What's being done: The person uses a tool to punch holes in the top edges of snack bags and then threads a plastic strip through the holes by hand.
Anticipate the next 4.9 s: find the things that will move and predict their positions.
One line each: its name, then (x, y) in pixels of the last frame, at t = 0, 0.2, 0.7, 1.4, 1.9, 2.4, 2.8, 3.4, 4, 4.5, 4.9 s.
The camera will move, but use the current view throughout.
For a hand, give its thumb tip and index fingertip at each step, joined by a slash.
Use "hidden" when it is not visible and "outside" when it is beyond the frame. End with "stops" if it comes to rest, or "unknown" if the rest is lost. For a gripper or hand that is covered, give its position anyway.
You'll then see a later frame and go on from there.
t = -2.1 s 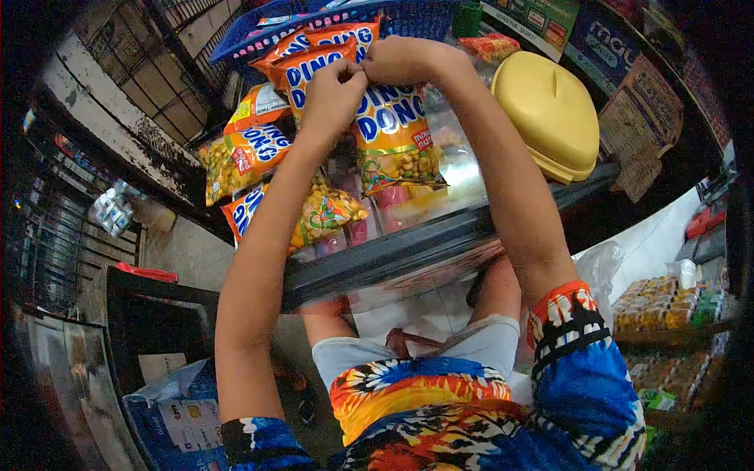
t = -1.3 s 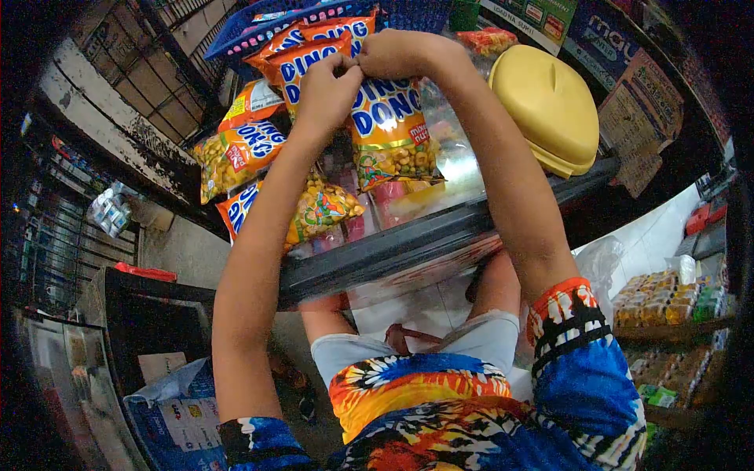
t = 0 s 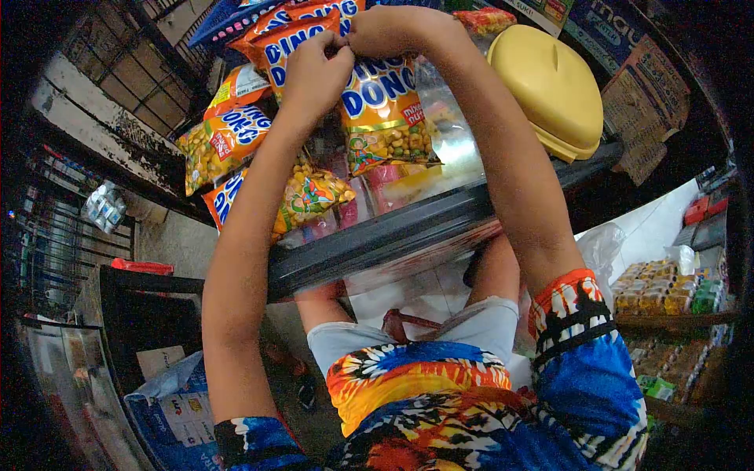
orange Ding Dong snack bag: (384, 107) (384, 107) (383, 107) (377, 88) (382, 88) (378, 95) (378, 97) (377, 89) (379, 88) (388, 89) (393, 89)
metal plier-style hole punch: hidden hidden hidden hidden outside (380, 2) (358, 5) outside (380, 2) stops
left hand: (346, 48)/(342, 46) (347, 50)/(342, 46) (347, 50)/(344, 49) (344, 34)/(349, 37) (360, 28)/(355, 31) (367, 30)/(362, 27) (351, 33)/(342, 37) (352, 30)/(352, 36) (350, 27)/(345, 34) stops
right hand: (352, 51)/(353, 46) (352, 50)/(356, 49) (347, 42)/(370, 49) outside outside outside outside outside outside outside outside

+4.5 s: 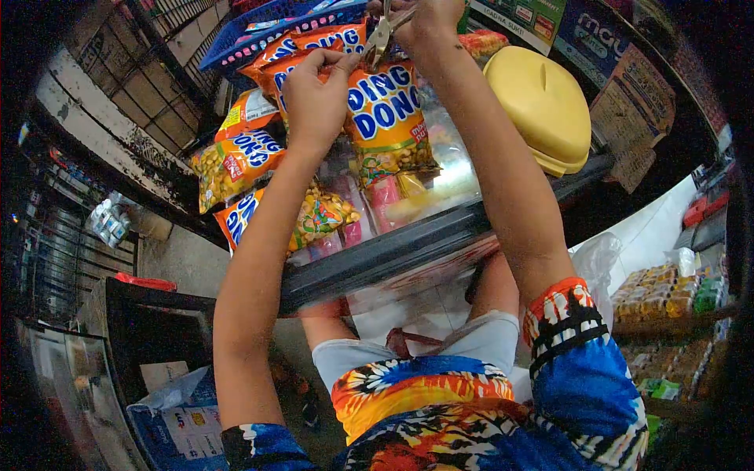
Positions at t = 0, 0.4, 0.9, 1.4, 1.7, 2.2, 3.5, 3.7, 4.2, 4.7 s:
orange Ding Dong snack bag: (390, 120) (394, 121) (400, 122) (386, 123) (386, 123) (386, 123) (386, 94) stops
metal plier-style hole punch: (382, 35) (383, 36) (387, 36) (374, 35) (347, 26) (337, 29) (382, 27) (381, 30) stops
left hand: (356, 56)/(345, 62) (357, 56)/(346, 63) (363, 58)/(355, 63) (342, 34)/(340, 44) outside outside (351, 61)/(345, 64) (351, 62)/(343, 64) (350, 57)/(345, 59) (352, 60)/(352, 59)

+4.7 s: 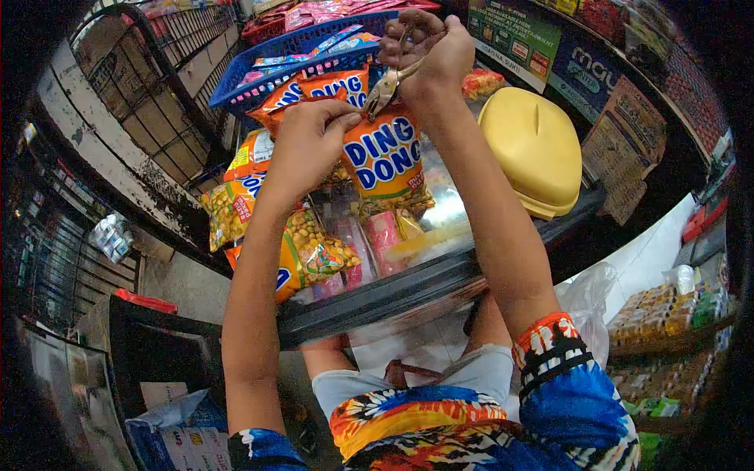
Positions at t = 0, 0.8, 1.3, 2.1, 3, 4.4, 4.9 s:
orange Ding Dong snack bag: (386, 161) (378, 161) (380, 164) (379, 163) (381, 164) (393, 115) (415, 114)
left hand: (354, 116)/(354, 114) (350, 117)/(352, 112) (355, 117)/(358, 112) (357, 112)/(357, 110) (359, 113)/(358, 110) (300, 171)/(297, 156) (310, 214)/(309, 206)
right hand: (450, 18)/(406, 15) (451, 21)/(406, 13) outside/(390, 4) (465, 10)/(398, 7) (461, 16)/(414, 14) (404, 66)/(406, 62) (362, 62)/(369, 62)

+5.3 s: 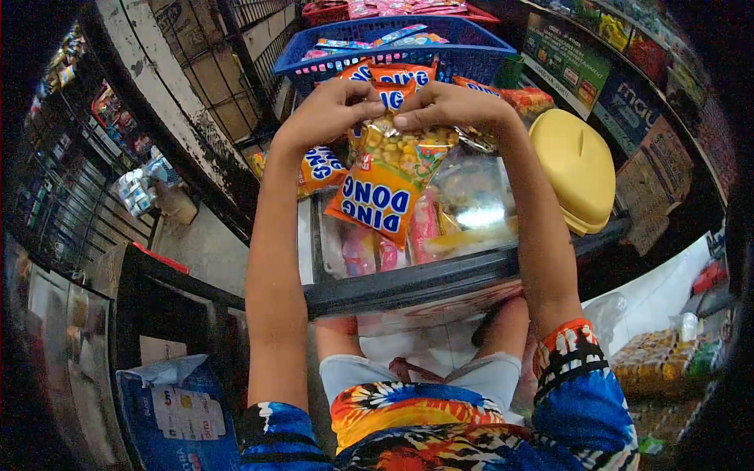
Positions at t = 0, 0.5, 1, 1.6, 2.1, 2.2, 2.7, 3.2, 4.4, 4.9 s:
orange Ding Dong snack bag: (389, 177) (403, 51) (384, 47) (415, 141) stops
left hand: (384, 114)/(379, 116) (361, 47)/(328, 29) (333, 44)/(338, 46) (415, 109)/(414, 97) (415, 115)/(408, 100) stops
right hand: (394, 126)/(409, 138) (462, 33)/(448, 34) (450, 35)/(439, 45) (413, 78)/(415, 77) (414, 89)/(414, 87) (415, 89)/(415, 87) (415, 91)/(415, 88) stops

